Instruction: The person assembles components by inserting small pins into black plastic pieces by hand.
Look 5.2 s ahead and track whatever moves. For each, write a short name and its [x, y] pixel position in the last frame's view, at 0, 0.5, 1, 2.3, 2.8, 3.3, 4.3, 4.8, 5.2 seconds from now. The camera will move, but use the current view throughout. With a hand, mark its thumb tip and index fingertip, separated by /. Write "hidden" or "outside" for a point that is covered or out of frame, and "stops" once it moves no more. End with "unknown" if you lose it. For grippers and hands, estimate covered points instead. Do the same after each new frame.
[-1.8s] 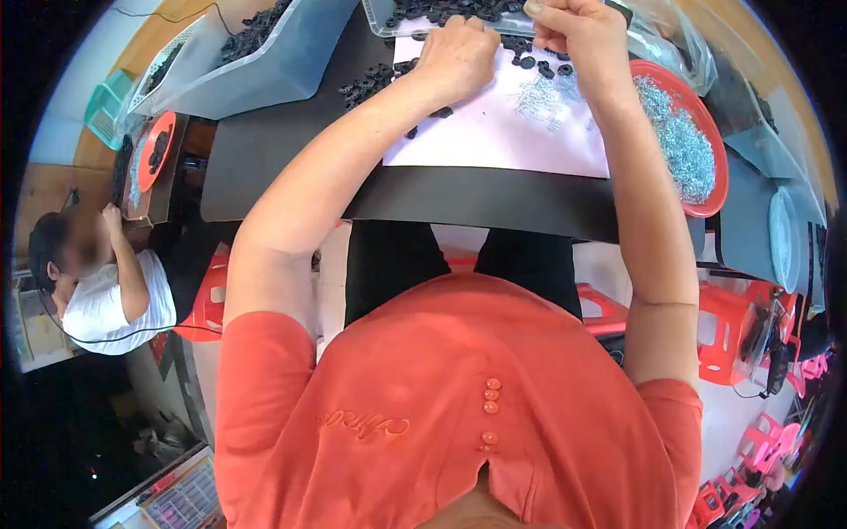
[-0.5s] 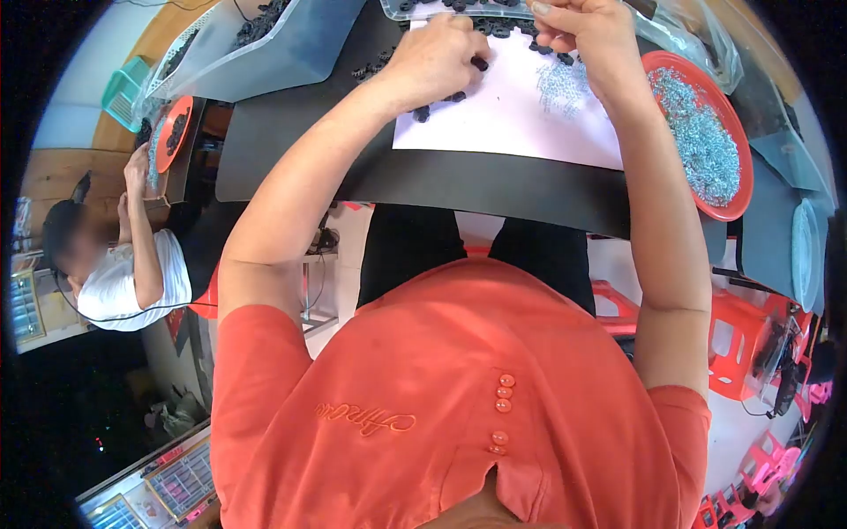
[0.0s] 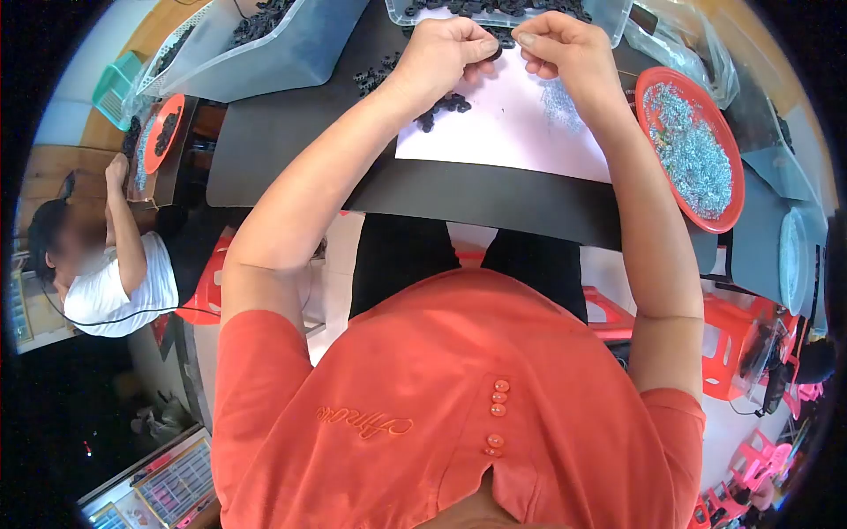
small black plastic piece: [495, 52] [487, 43] [444, 18] [453, 13] [475, 31] [485, 39] [485, 41] [485, 40] [477, 40]
left hand: [496, 45]/[496, 49] [481, 39]/[485, 46] [435, 13]/[437, 16] [446, 14]/[451, 14] [467, 31]/[464, 34] [476, 44]/[475, 47] [475, 44]/[475, 49] [477, 41]/[480, 46] [471, 43]/[473, 47]
right hand: [523, 37]/[519, 37] [498, 49]/[487, 35] [483, 58]/[485, 52] [474, 9]/[472, 16] [485, 24]/[492, 41] [496, 30]/[501, 44] [493, 31]/[499, 41] [486, 27]/[495, 46] [482, 31]/[491, 43]

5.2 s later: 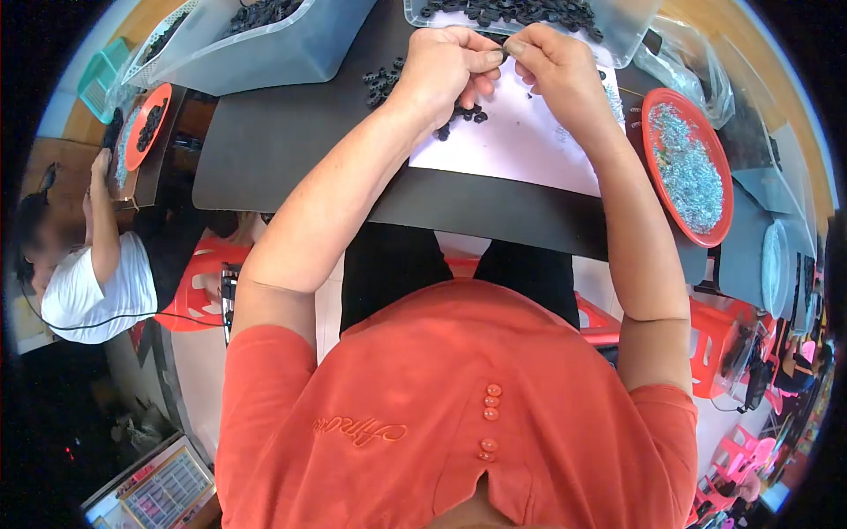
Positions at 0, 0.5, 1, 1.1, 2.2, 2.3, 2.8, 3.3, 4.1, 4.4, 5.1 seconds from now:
left hand: [498, 54]/[499, 58] [502, 58]/[502, 62] [499, 61]/[500, 63] [500, 62]/[501, 63] [496, 46]/[498, 53] [497, 47]/[500, 56] outside [505, 39]/[505, 18] [404, 96]/[378, 55] [403, 97]/[398, 54] [548, 92]/[545, 71]
right hand: [511, 43]/[516, 55] [517, 51]/[511, 56] [517, 57]/[509, 58] [519, 54]/[511, 57] [490, 61]/[514, 44] [491, 63]/[516, 52] [521, 23]/[540, 6] [617, 49]/[616, 50] [538, 64]/[536, 61] [547, 78]/[550, 66] [590, 58]/[588, 61]

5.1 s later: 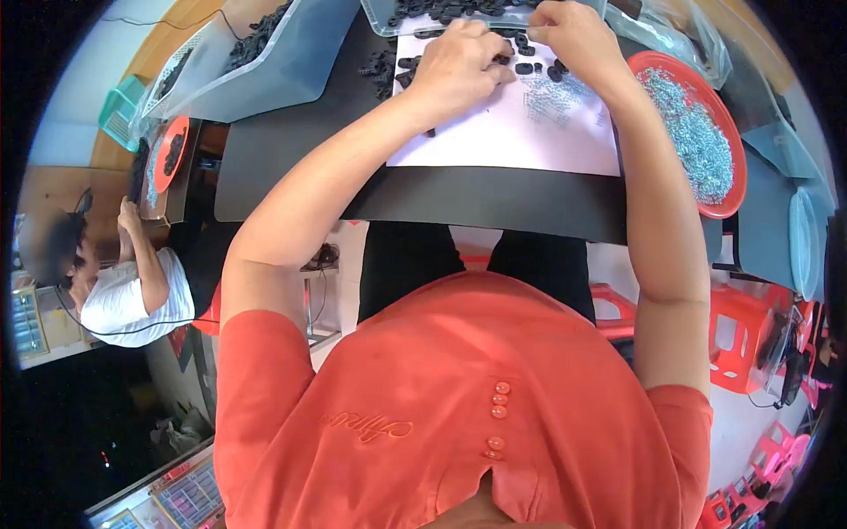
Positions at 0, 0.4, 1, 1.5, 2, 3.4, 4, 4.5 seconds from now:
small black plastic piece: hidden hidden hidden [506, 21] [489, 14] [467, 44] [438, 26] [437, 24]
left hand: [510, 74]/[505, 54] [509, 80]/[497, 67] [505, 60]/[504, 52] [498, 12]/[504, 22] [492, 29]/[488, 37] [462, 44]/[466, 51] [431, 26]/[435, 29] [401, 15]/[414, 15]
right hand: [540, 30]/[543, 35] [555, 25]/[559, 29] [555, 22]/[554, 24] [520, 18]/[515, 12] [504, 17]/[501, 16] [468, 39]/[463, 31] [475, 71]/[474, 68] [437, 56]/[433, 51]

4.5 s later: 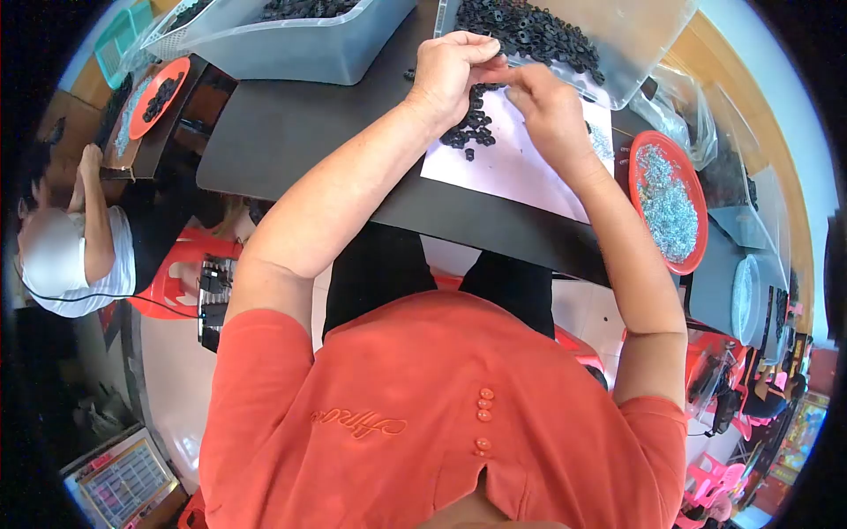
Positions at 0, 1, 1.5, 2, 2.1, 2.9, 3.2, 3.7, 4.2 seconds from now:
small black plastic piece: [515, 62] [515, 59] [525, 73] [525, 75] [526, 74] [525, 79] [523, 82] [524, 72] [528, 84]
left hand: [491, 41]/[498, 45] [512, 57]/[513, 57] [522, 73]/[521, 75] [520, 75]/[519, 78] [520, 76]/[519, 78] [516, 87]/[511, 83] [514, 91]/[508, 86] [515, 72]/[514, 76] [520, 76]/[522, 85]
right hand: [508, 91]/[504, 84] [547, 55]/[537, 56] [539, 66]/[530, 67] [534, 76]/[527, 77] [538, 79]/[530, 75] [538, 82]/[530, 81] [529, 86]/[533, 82] [525, 85]/[532, 68] [514, 86]/[532, 85]

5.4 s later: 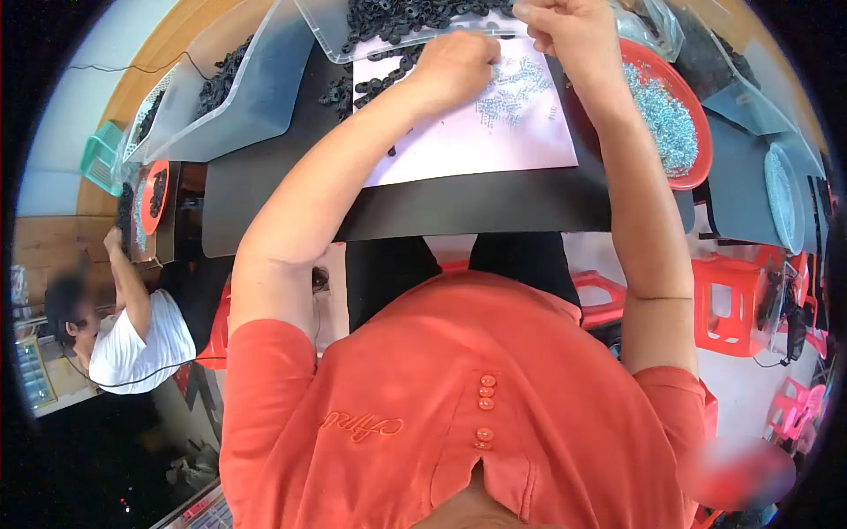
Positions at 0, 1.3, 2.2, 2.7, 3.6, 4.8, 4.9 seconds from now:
small black plastic piece: hidden [429, 101] [429, 101] [432, 97] [425, 84] [412, 85] [405, 83]
left hand: [492, 71]/[492, 60] [428, 103]/[430, 93] [461, 48]/[457, 56] [434, 99]/[428, 86] [438, 86]/[435, 86] [433, 90]/[429, 87] [426, 84]/[424, 83]
right hand: [524, 9]/[524, 12] [476, 70]/[480, 65] [470, 49]/[468, 46] [465, 49]/[462, 49] [438, 64]/[427, 59] [433, 74]/[425, 65] [424, 78]/[411, 67]

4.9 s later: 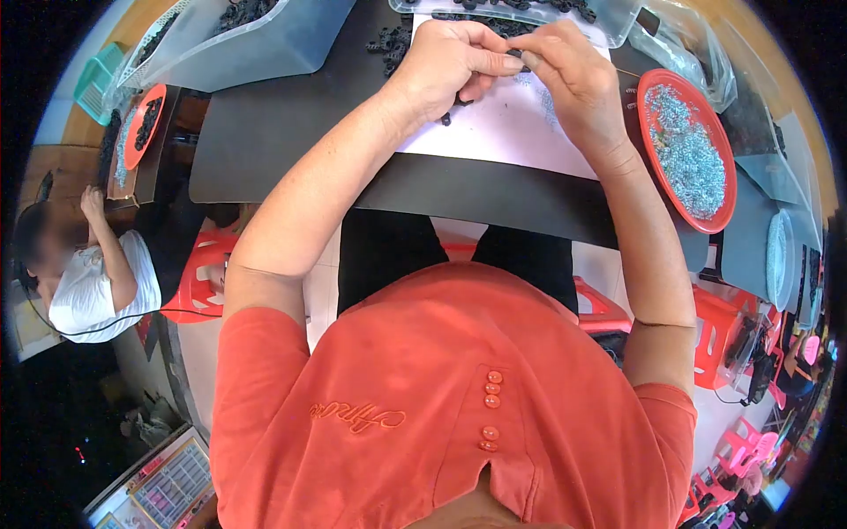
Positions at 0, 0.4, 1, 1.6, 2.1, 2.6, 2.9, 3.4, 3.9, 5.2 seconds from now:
small black plastic piece: [515, 54] [500, 49] hidden hidden hidden hidden [474, 12] [473, 22] [478, 28] [471, 22]
small metal pin: hidden [523, 71] [519, 68] hidden hidden hidden [488, 9] hidden hidden hidden
left hand: [516, 63]/[510, 60] [497, 40]/[491, 46] [472, 16]/[473, 20] outside outside outside [473, 17]/[475, 16] [473, 29]/[474, 33] [476, 35]/[474, 38] [470, 31]/[467, 32]
right hand: [525, 56]/[514, 40] [538, 67]/[528, 59] [528, 65]/[524, 61] [475, 75]/[467, 69] [400, 53]/[394, 41] [438, 30]/[437, 25] [496, 4]/[487, 8] [488, 23]/[482, 28] [495, 33]/[488, 31] [489, 26]/[488, 23]

